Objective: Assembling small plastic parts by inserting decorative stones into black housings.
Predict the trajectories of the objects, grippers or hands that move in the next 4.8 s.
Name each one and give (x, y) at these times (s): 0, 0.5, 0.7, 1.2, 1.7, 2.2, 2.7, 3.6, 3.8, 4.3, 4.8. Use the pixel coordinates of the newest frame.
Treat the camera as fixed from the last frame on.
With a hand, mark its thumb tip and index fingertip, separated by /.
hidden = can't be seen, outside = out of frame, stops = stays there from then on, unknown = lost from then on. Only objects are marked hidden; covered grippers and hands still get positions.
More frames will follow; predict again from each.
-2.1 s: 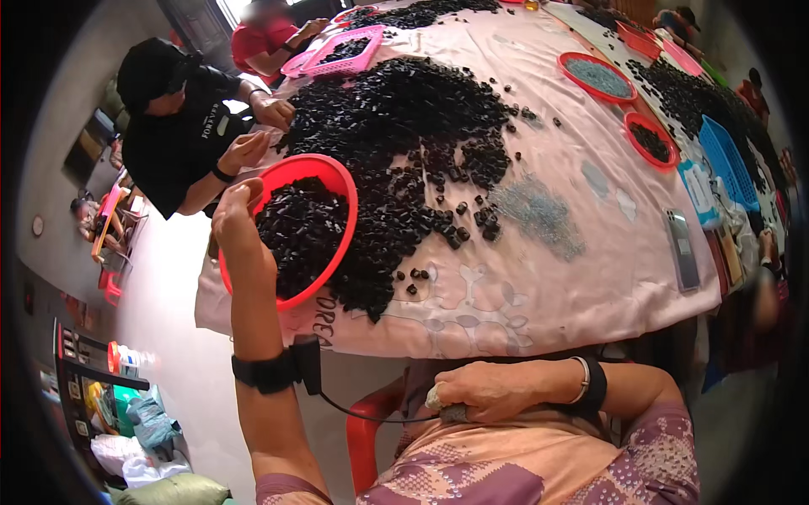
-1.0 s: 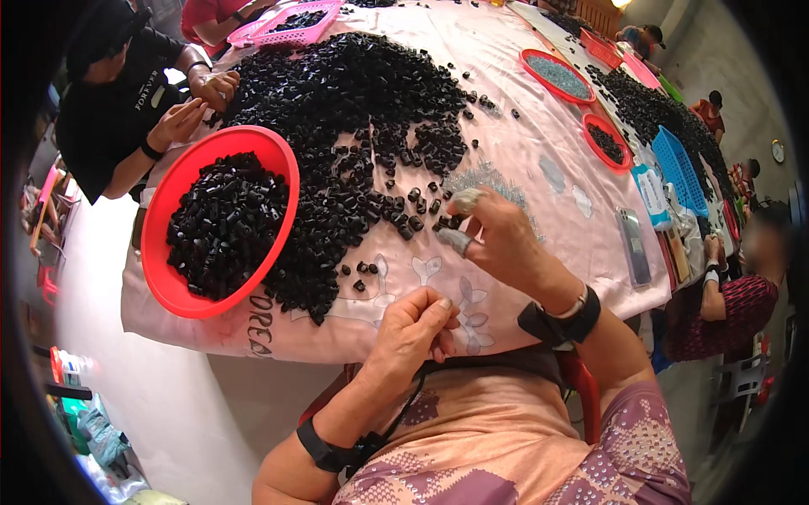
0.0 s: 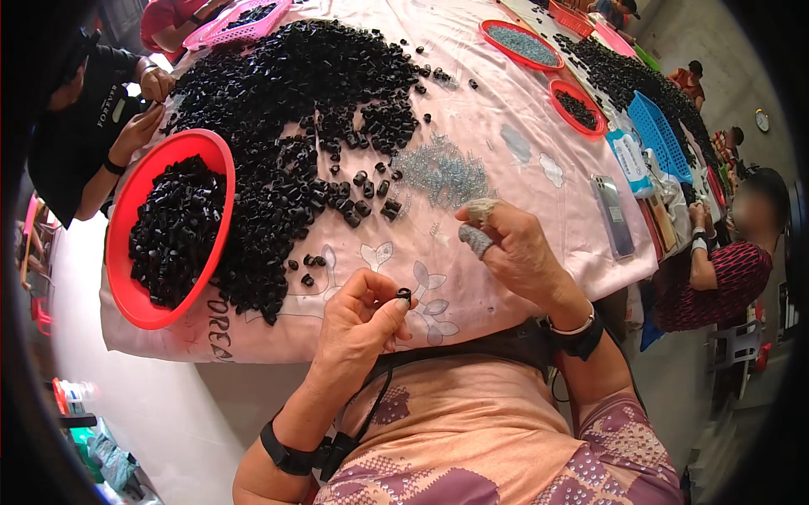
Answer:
right hand: (467, 234)/(463, 219) (455, 254)/(448, 241) (436, 283)/(435, 266) (423, 296)/(419, 289) (419, 277)/(416, 263) (416, 281)/(411, 264) (411, 279)/(410, 260) (405, 288)/(400, 272) (415, 273)/(412, 244) (414, 276)/(416, 240) (411, 284)/(410, 247)

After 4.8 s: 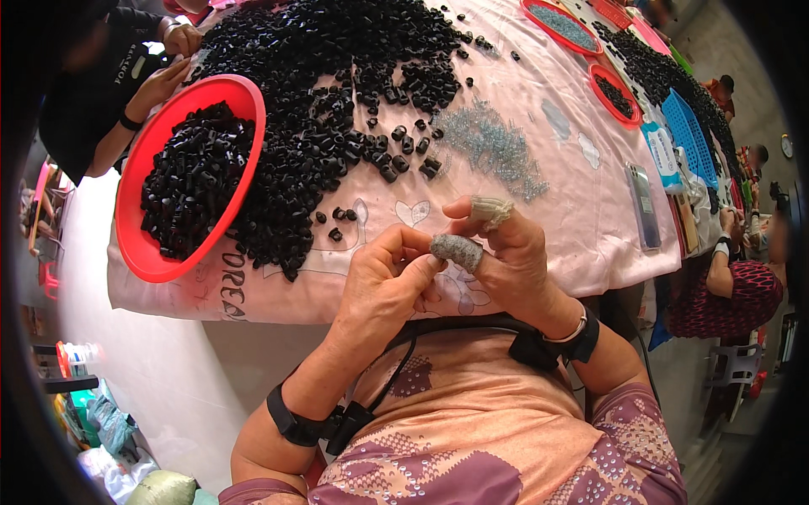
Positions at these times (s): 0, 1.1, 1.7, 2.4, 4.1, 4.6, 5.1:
small black plastic housing: (441, 259) (495, 337) (489, 325) (485, 355) (444, 260) stops
small black plastic piece: (350, 215) (350, 215) (439, 216) hidden (448, 252) stops
left hand: (439, 256)/(440, 255) (486, 342)/(495, 331) (481, 330)/(488, 319) (482, 357)/(484, 347) (439, 261)/(445, 254) stops
right hand: (447, 249)/(450, 209) (400, 229)/(393, 200) (458, 225)/(458, 217) (459, 247)/(451, 235) (461, 262)/(461, 242) stops

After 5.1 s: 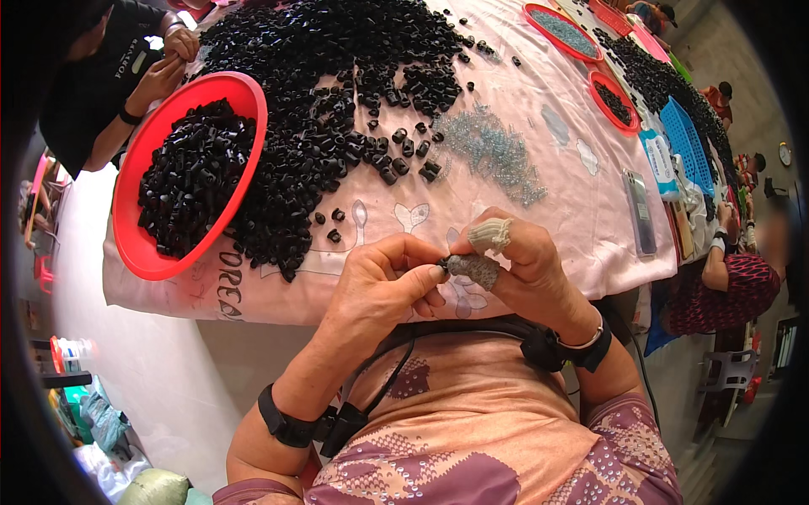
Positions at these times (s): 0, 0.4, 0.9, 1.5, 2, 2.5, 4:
right hand: (462, 268)/(459, 249) (467, 266)/(457, 253) (470, 268)/(457, 254) (474, 268)/(459, 253) (450, 294)/(449, 249) (454, 290)/(466, 266) (435, 300)/(460, 264)

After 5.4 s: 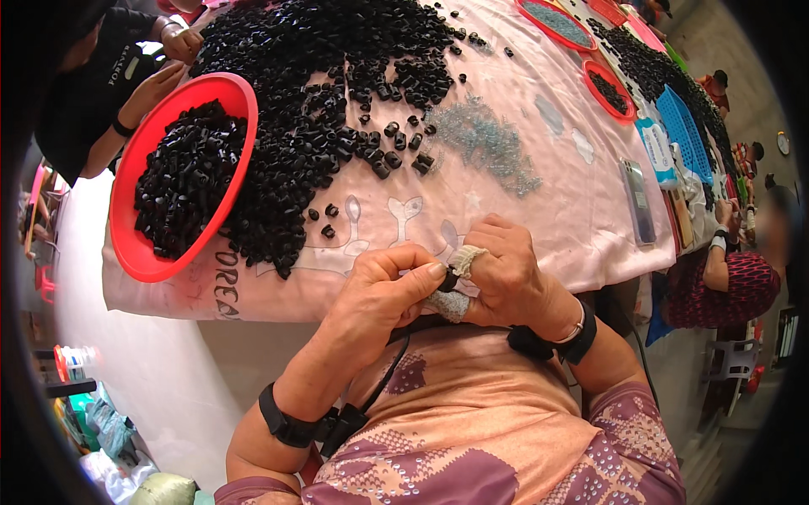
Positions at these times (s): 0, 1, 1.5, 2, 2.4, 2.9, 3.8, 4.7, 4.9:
small black plastic housing: hidden (420, 165) (430, 202) (441, 248) (432, 248) (437, 245) (480, 301) (445, 256) (438, 253)
left hand: (441, 264)/(442, 282) (421, 256)/(443, 263) (434, 250)/(445, 272) (413, 241)/(427, 240) (414, 247)/(432, 240) (417, 246)/(434, 237) (481, 299)/(480, 297) (447, 261)/(442, 256) (440, 257)/(442, 247)
right hand: (443, 293)/(473, 275) (424, 213)/(423, 200) (421, 199)/(410, 176) (445, 256)/(453, 193) (451, 261)/(457, 189) (455, 251)/(456, 190) (454, 241)/(453, 227) (468, 205)/(461, 189) (470, 210)/(463, 194)

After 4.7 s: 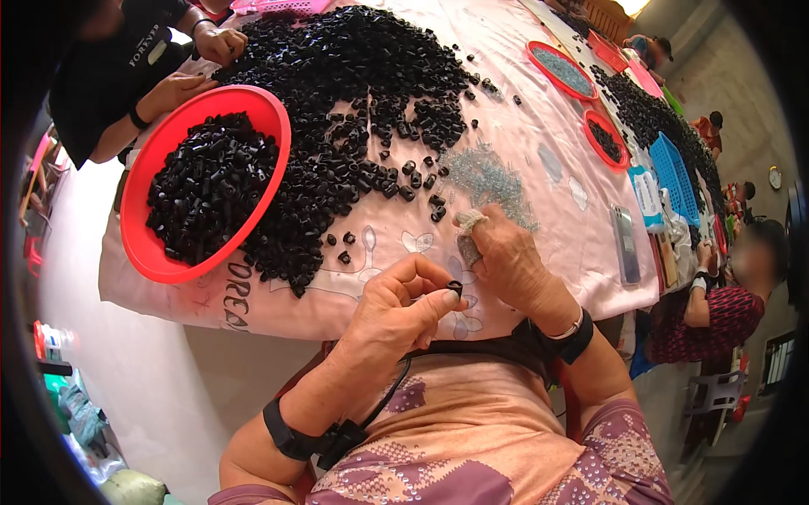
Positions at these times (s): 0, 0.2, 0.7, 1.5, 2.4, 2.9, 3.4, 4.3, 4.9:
small black plastic housing: (454, 288) (447, 284) (443, 282) (442, 280) (488, 340) (491, 345) (469, 313) (442, 287) (442, 286)
small black plastic piece: (349, 237) (349, 237) (349, 237) (349, 237) (349, 237) (352, 238) hidden hidden (450, 274)
left hand: (455, 292)/(450, 288) (448, 288)/(449, 279) (444, 288)/(443, 281) (443, 287)/(442, 280) (482, 339)/(485, 336) (490, 353)/(495, 343) (471, 319)/(474, 314) (443, 290)/(441, 288) (440, 289)/(444, 286)
right hand: (470, 243)/(465, 228) (472, 247)/(467, 232) (466, 276)/(464, 260) (465, 287)/(450, 265) (440, 265)/(432, 249) (385, 245)/(357, 231) (435, 259)/(427, 244) (478, 264)/(475, 250) (462, 284)/(456, 273)

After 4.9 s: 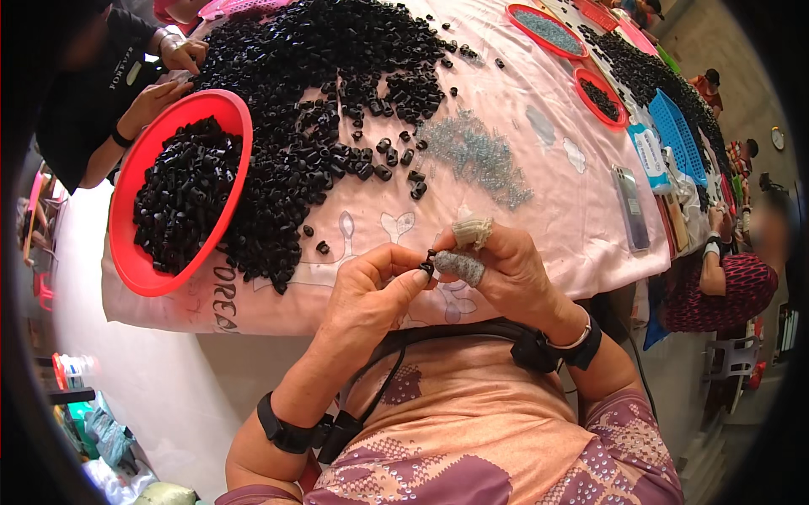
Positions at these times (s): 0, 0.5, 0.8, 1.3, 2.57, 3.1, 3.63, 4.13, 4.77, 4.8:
small black plastic housing: (426, 269) (427, 268) (425, 267) (428, 267) (438, 281) (439, 286) (442, 289) (440, 290) hidden hidden
small black plastic piece: (431, 255) (429, 260) (428, 260) (430, 263) (442, 271) (441, 278) (446, 281) (446, 280) hidden hidden
left hand: (424, 271)/(430, 268) (426, 273)/(430, 269) (424, 270)/(430, 267) (425, 271)/(429, 269) (429, 286)/(437, 285) (432, 289)/(439, 289) (435, 274)/(441, 294) (412, 251)/(428, 281) (436, 264)/(438, 280) (433, 264)/(436, 280)
right hand: (446, 265)/(439, 254) (446, 270)/(442, 253) (442, 273)/(441, 256) (439, 277)/(440, 260) (446, 289)/(461, 270) (449, 300)/(463, 284) (430, 308)/(457, 282) (432, 297)/(461, 279) (429, 316)/(455, 287) (431, 315)/(454, 289)

